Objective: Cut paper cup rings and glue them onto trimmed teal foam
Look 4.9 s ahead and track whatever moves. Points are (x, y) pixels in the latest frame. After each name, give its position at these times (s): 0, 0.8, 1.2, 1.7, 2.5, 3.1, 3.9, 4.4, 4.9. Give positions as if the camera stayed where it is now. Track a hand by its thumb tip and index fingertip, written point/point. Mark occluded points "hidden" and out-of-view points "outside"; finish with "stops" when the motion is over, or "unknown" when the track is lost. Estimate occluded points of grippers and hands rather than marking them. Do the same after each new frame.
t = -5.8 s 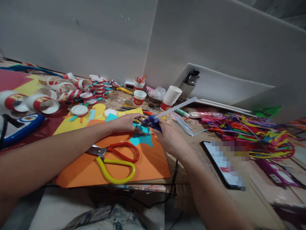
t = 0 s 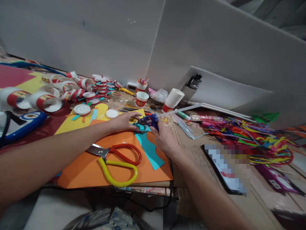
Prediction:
right hand: (152, 126)/(151, 122) (152, 127)/(152, 123) (154, 128)/(152, 126) (153, 128)/(152, 126) (151, 128)/(150, 123) (154, 127)/(153, 127) (154, 127)/(153, 131) (152, 126)/(151, 127) (155, 128)/(154, 126)

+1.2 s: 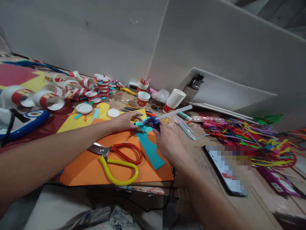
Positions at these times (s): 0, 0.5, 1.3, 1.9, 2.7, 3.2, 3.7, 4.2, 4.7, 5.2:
blue hot glue gun: (153, 123) (152, 122) (150, 121) (156, 120) (154, 122) (153, 120) (154, 122) (158, 121) (159, 121) (161, 118)
teal foam piece with paper cup ring: (145, 137) (145, 138) (144, 138) (145, 137) (145, 139) (145, 137) (145, 136) (144, 135) (145, 135) (145, 131)
left hand: (142, 130)/(143, 116) (141, 131)/(143, 116) (141, 130)/(144, 117) (139, 126)/(143, 114) (138, 128)/(143, 116) (138, 128)/(143, 116) (139, 128)/(143, 116) (133, 122)/(134, 122) (138, 122)/(134, 124) (147, 115)/(145, 118)
right hand: (155, 128)/(153, 126) (155, 128)/(153, 126) (152, 128)/(151, 123) (156, 127)/(154, 127) (155, 127)/(155, 131) (153, 126)/(152, 127) (156, 128)/(155, 126) (158, 127)/(157, 126) (159, 126)/(157, 124) (161, 125)/(159, 122)

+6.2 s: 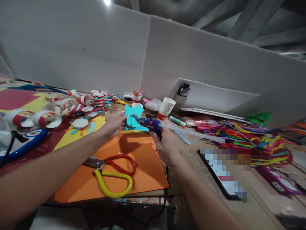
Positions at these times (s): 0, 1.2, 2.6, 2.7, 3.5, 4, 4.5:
blue hot glue gun: (153, 124) (157, 123) (159, 123) (160, 123) (153, 127) stops
teal foam piece with paper cup ring: (134, 118) (141, 118) (141, 117) (140, 117) (139, 119) stops
left hand: (131, 118)/(128, 117) (134, 118)/(136, 117) (130, 114)/(134, 114) (125, 109)/(134, 113) (130, 118)/(133, 117) (134, 118)/(137, 116) (133, 117)/(137, 116)
right hand: (153, 132)/(151, 127) (155, 130)/(154, 125) (158, 129)/(157, 125) (158, 129)/(158, 125) (154, 134)/(153, 131) (153, 134)/(151, 129) (152, 134)/(150, 130)

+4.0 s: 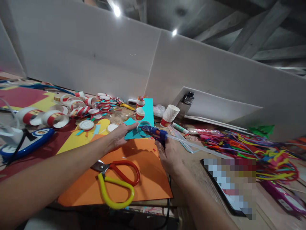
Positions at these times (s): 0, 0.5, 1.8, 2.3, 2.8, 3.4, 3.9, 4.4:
teal foam piece with paper cup ring: (143, 124) (143, 123) (143, 120) (143, 122) (143, 117) (143, 122) (142, 121) hidden

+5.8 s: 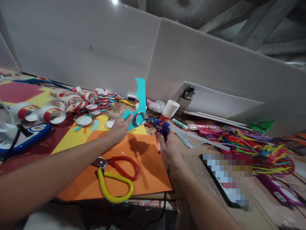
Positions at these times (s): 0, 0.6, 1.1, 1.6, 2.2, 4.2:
blue hot glue gun: (162, 126) (171, 123) (169, 128) (169, 130) hidden (168, 139)
teal foam piece with paper cup ring: (139, 114) (129, 107) (136, 111) (138, 114) (144, 124) (116, 88)
scissors with red and yellow handles: (110, 171) (110, 171) (110, 171) (110, 171) (110, 171) (146, 125)
left hand: (135, 114)/(136, 118) (127, 106)/(126, 108) (133, 111)/(131, 110) (131, 112)/(132, 111) (138, 119)/(140, 121) (103, 84)/(109, 84)
right hand: (159, 132)/(158, 128) (168, 127)/(168, 134) (167, 127)/(166, 131) (168, 130)/(171, 133) (159, 122)/(156, 128) (137, 137)/(138, 121)

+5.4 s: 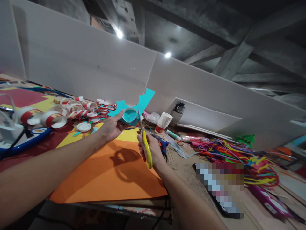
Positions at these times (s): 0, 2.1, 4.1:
teal foam piece with paper cup ring: (131, 112) (131, 114) (129, 121)
left hand: (124, 110)/(128, 110) (126, 113)/(130, 113) (127, 115)/(128, 118)
right hand: (138, 135)/(136, 134) (137, 136)/(136, 137) (134, 142)/(135, 144)

